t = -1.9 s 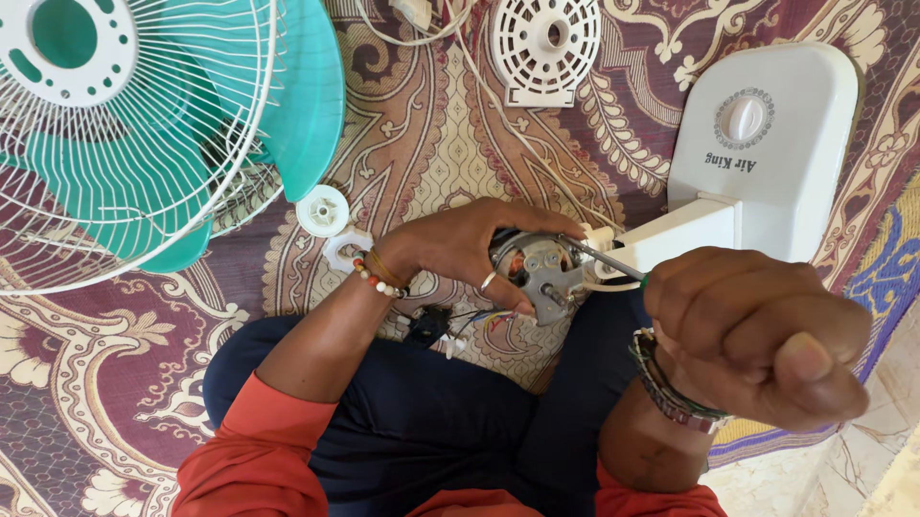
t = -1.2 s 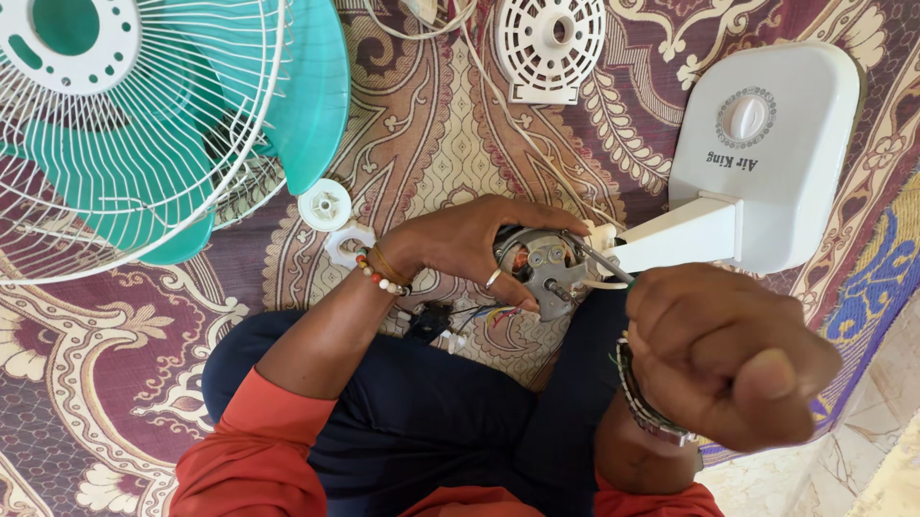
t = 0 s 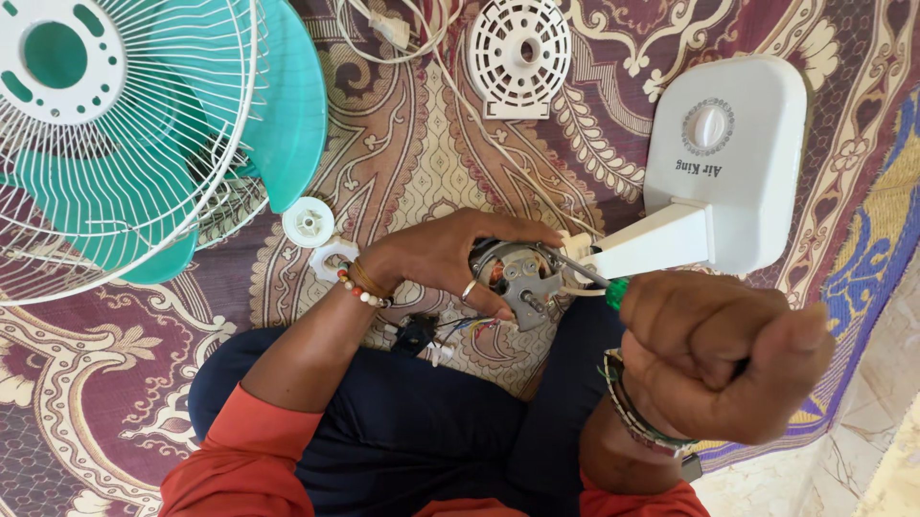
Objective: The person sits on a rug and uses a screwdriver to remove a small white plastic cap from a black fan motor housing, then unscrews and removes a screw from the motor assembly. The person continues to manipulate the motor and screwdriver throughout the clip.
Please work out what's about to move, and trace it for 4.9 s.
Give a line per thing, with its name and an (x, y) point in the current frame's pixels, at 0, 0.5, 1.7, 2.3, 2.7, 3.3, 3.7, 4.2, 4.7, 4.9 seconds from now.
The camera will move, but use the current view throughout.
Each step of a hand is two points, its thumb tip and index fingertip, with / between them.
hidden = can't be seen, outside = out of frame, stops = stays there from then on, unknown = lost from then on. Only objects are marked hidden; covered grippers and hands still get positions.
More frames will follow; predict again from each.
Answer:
green screwdriver handle: (676, 330) (685, 321) (682, 336) (766, 290) (695, 195) (653, 178) (537, 250) (558, 268) (582, 157) (579, 159)
metal screwdriver shaft: (578, 267) (577, 259) (575, 261) (615, 249) (572, 187) (571, 171) hidden hidden hidden hidden
left hand: (503, 320)/(557, 239) (503, 319)/(555, 239) (500, 316)/(555, 234) (497, 326)/(557, 242) (495, 331)/(555, 237) (505, 248)/(535, 227) (483, 156)/(480, 132) (503, 181)/(534, 153) (499, 167)/(521, 135) (498, 176)/(526, 137)
right hand: (822, 326)/(723, 380) (820, 329)/(719, 358) (883, 407)/(715, 379) outside/(846, 334) (843, 171)/(750, 222) (721, 159)/(680, 180) (507, 250)/(526, 229) (540, 283)/(532, 268) (592, 161)/(586, 128) (577, 164)/(591, 123)

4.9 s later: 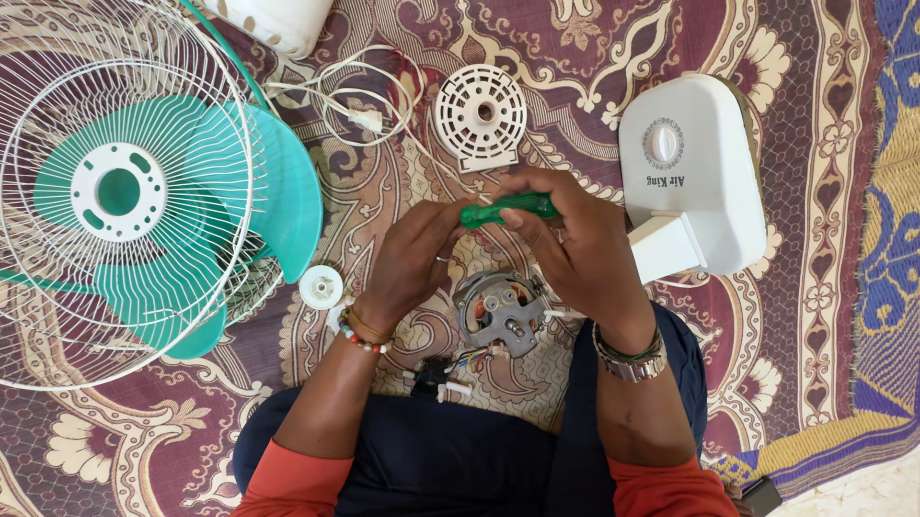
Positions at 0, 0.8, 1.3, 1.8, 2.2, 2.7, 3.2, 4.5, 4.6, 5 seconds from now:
green screwdriver handle: (509, 210) (523, 230) (722, 197) (558, 192) (554, 185) (549, 193) (540, 192) (538, 197) stops
metal screwdriver shaft: hidden hidden (433, 198) (363, 170) (400, 183) (413, 198) (416, 200) (441, 198) stops
left hand: (463, 235)/(474, 200) (466, 241)/(468, 223) (434, 208)/(434, 200) (389, 177)/(388, 172) (393, 184)/(393, 182) (407, 199)/(406, 196) (417, 202)/(416, 199) (423, 202)/(433, 189) (424, 200)/(430, 188) (429, 206)/(438, 196)
right hand: (507, 215)/(513, 180) (517, 233)/(528, 209) (812, 186)/(786, 177) (560, 202)/(571, 185) (565, 193)/(561, 167) (561, 201)/(557, 179) (551, 202)/(548, 177) (544, 216)/(534, 187) (539, 219)/(528, 190) (545, 215)/(539, 186)

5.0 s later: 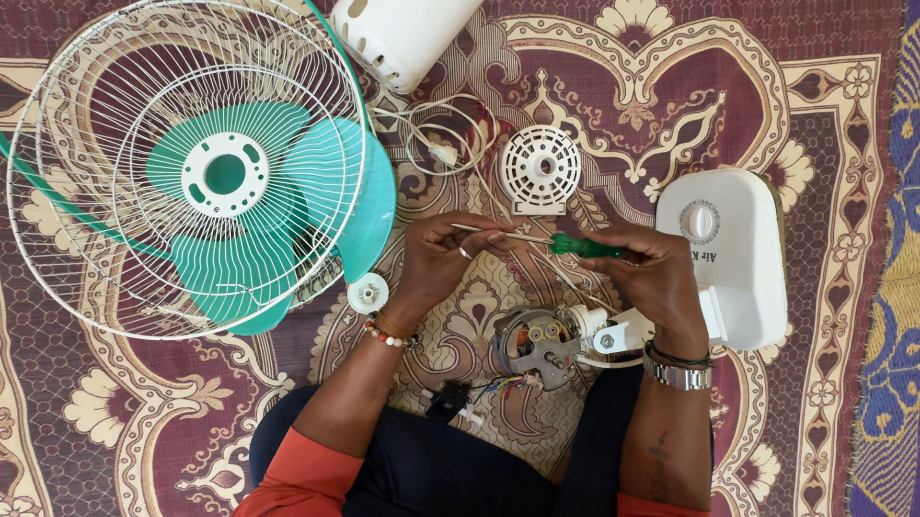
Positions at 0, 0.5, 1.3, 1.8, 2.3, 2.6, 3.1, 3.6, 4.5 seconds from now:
green screwdriver handle: (586, 247) (583, 253) (635, 246) (789, 325) (687, 339) (676, 339) (669, 346) (677, 343) (687, 328)
metal screwdriver shaft: (502, 233) (502, 240) (530, 256) (642, 301) (594, 300) (585, 301) (577, 305) (581, 305) (587, 304)
left hand: (494, 234)/(502, 226) (502, 246)/(510, 236) (521, 268)/(528, 257) (517, 354)/(555, 275) (507, 366)/(560, 290) (509, 367)/(561, 293) stops
right hand: (589, 261)/(589, 234) (589, 267)/(580, 240) (649, 254)/(646, 230) (903, 358)/(828, 338) (761, 349)/(741, 375) (735, 361)/(729, 375) (728, 375)/(715, 376) (734, 367)/(710, 376) (764, 330)/(737, 350)

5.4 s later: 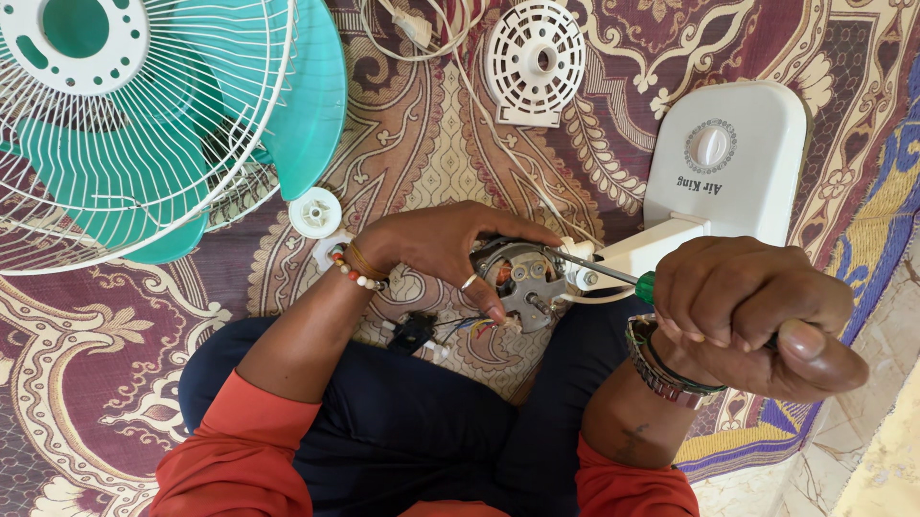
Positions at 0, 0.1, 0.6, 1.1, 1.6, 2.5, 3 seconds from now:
green screwdriver handle: (707, 313) (708, 313) (748, 274) (707, 297) (668, 327) (668, 321) (679, 326)
metal screwdriver shaft: (592, 264) (593, 264) (607, 255) (596, 258) (580, 263) stops
right hand: (804, 333)/(752, 344) (804, 332)/(753, 342) (859, 259)/(795, 288) (804, 300)/(751, 310) (792, 320)/(712, 346) (748, 323)/(701, 363) (750, 353)/(725, 370)

